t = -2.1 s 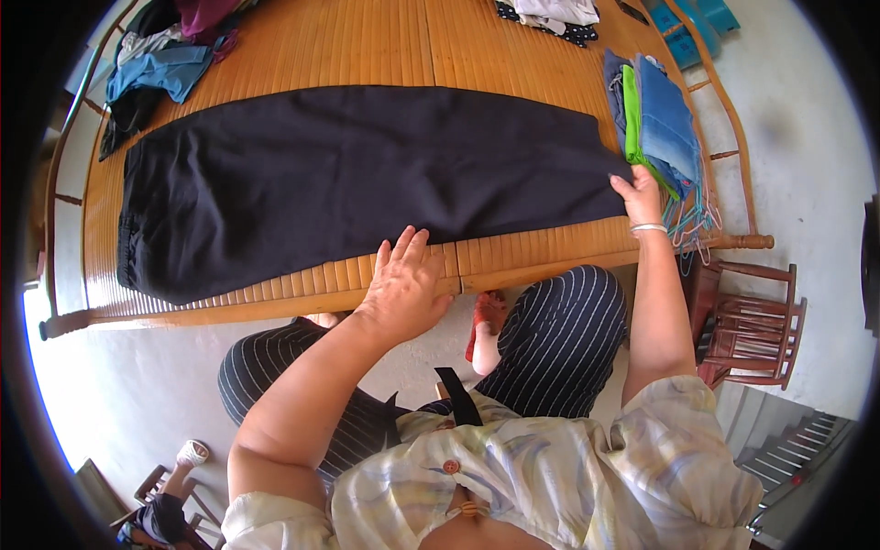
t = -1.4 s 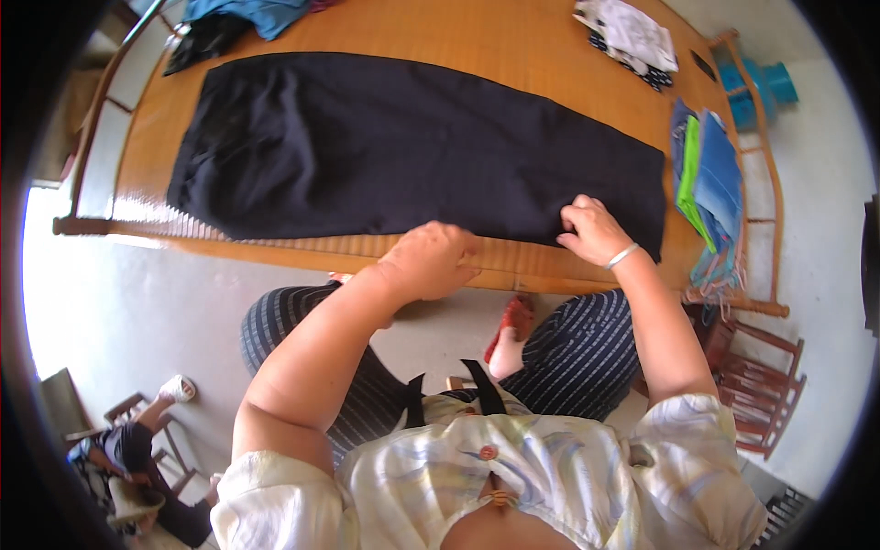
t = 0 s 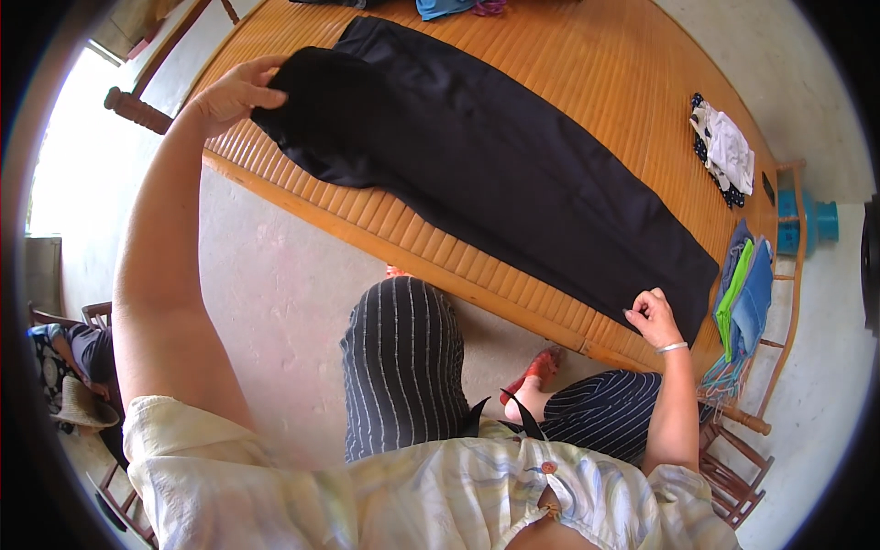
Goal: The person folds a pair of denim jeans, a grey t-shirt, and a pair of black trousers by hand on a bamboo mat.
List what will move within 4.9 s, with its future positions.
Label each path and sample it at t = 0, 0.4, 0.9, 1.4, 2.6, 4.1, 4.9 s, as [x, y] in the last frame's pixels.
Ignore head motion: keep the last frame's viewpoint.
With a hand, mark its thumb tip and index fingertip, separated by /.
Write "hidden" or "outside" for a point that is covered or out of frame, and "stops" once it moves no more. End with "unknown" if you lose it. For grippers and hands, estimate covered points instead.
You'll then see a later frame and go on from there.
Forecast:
left hand: [280, 87]/[284, 65] [260, 69]/[258, 48] [263, 89]/[262, 78] [252, 126]/[259, 117] [254, 79]/[264, 86] [283, 138]/[272, 130] [371, 205]/[379, 197]
right hand: [626, 315]/[638, 313] [627, 315]/[638, 311] [628, 316]/[638, 312] [629, 315]/[639, 312] [628, 314]/[638, 312] [625, 311]/[631, 309] [583, 309]/[587, 301]

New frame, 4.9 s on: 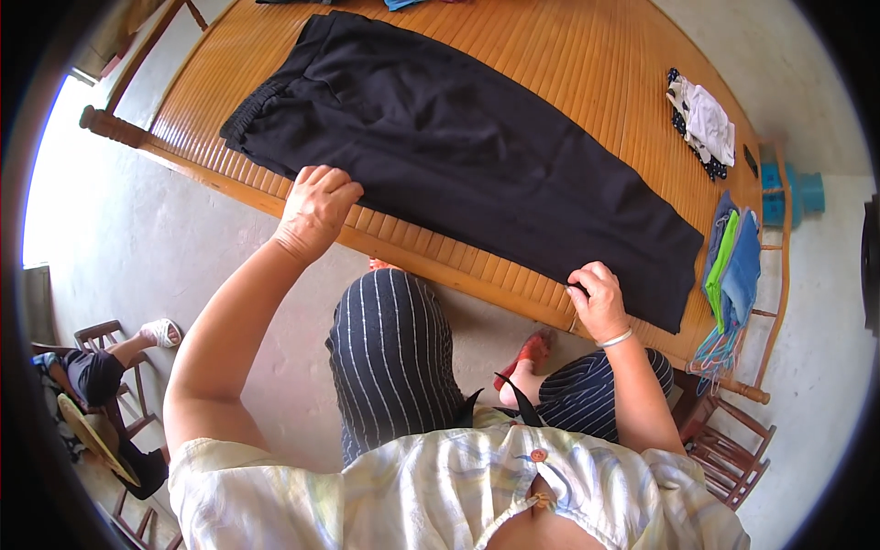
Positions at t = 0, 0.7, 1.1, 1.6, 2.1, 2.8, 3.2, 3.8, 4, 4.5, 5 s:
black trousers: [465, 154] [464, 159] [464, 159] [465, 161] [459, 159] [505, 165] [505, 165] [505, 165] [505, 165] [520, 172] [522, 174]
left hand: [350, 199]/[358, 190] [333, 152]/[307, 114] [343, 127]/[324, 101] [331, 35]/[339, 22] [337, 39]/[337, 34] [349, 38]/[345, 18] [400, 119]/[391, 80] [453, 120]/[450, 82] [463, 112]/[459, 76] [471, 79]/[473, 71] [470, 71]/[465, 65]
right hand: [572, 290]/[575, 283] [564, 286]/[595, 242] [569, 271]/[597, 233] [569, 281]/[597, 241] unknown

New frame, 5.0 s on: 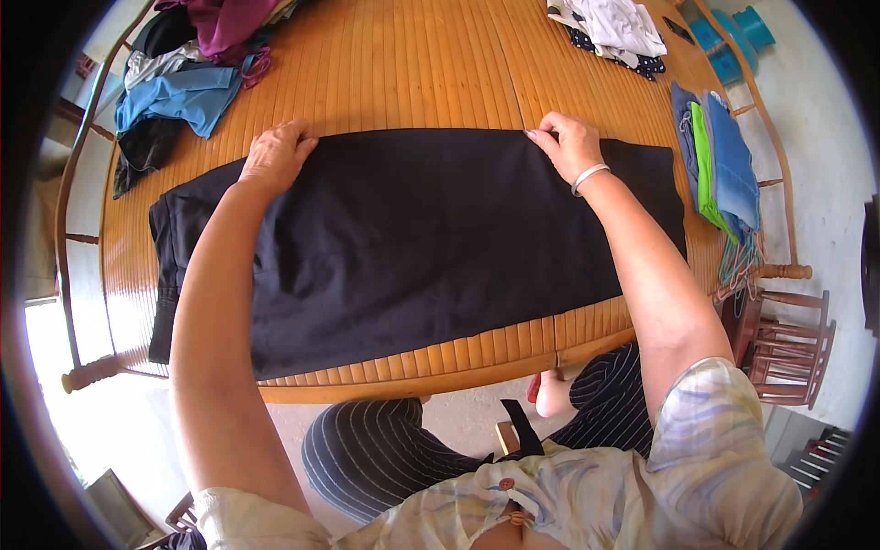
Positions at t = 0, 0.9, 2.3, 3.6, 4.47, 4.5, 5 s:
black trousers: [413, 236] [474, 214] [473, 233] [386, 239] [391, 239] [390, 240] [454, 233]
left hand: [312, 141]/[304, 138] [399, 226]/[395, 169] [569, 296]/[561, 238] [499, 245]/[462, 246] [503, 254]/[478, 223] [515, 263]/[495, 224] [563, 342]/[561, 287]
right hand: [532, 135]/[546, 134] [666, 182]/[677, 183] [706, 195]/[707, 182] [608, 190]/[603, 196] [600, 190]/[609, 191] [605, 190]/[614, 189] [663, 183]/[675, 168]

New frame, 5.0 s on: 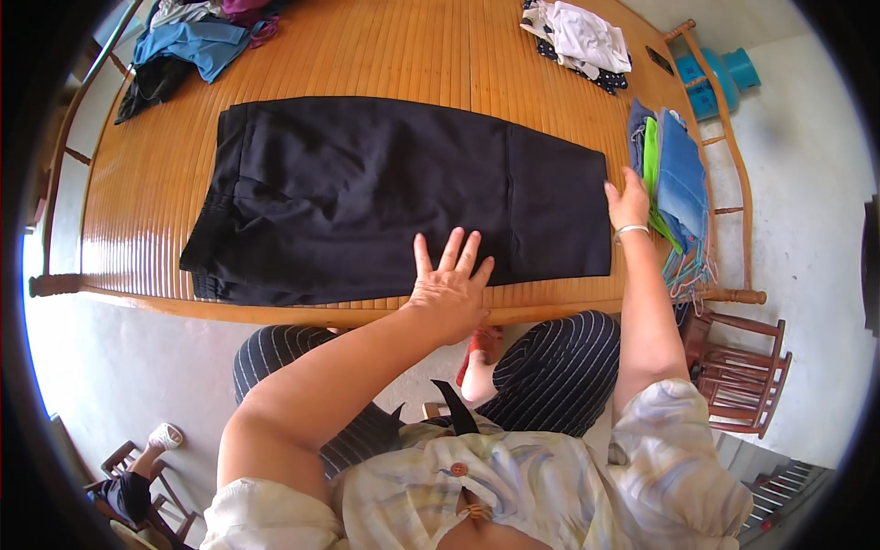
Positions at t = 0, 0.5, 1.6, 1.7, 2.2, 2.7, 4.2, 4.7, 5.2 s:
black trousers: [396, 195] [393, 194] [380, 184] [378, 184] [376, 187] [353, 193] [387, 189] [371, 198] [433, 176]
left hand: [484, 308]/[488, 256] [481, 315]/[483, 261] [224, 216]/[204, 223] [222, 226]/[205, 238] [222, 265]/[206, 252] [228, 269]/[214, 256] [215, 253]/[216, 209] [241, 219]/[255, 150] [454, 246]/[448, 191]
right hand: [604, 183]/[618, 170] [513, 170]/[524, 139] unknown

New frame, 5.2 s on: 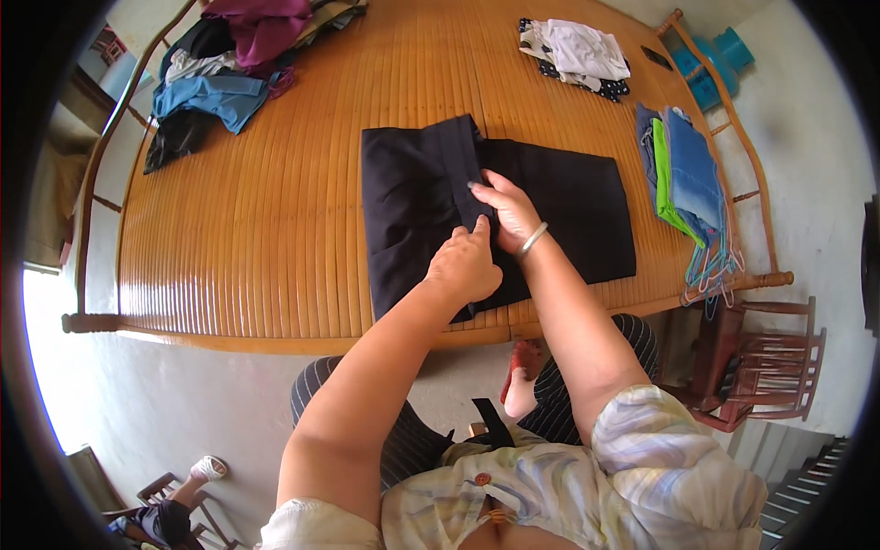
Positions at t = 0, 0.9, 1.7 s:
black trousers: [461, 203] [488, 210] [500, 217]
left hand: [487, 267]/[476, 216] [520, 283]/[513, 231] [542, 309]/[542, 250]
right hand: [477, 182]/[476, 167] [501, 202]/[509, 163] [524, 202]/[530, 169]

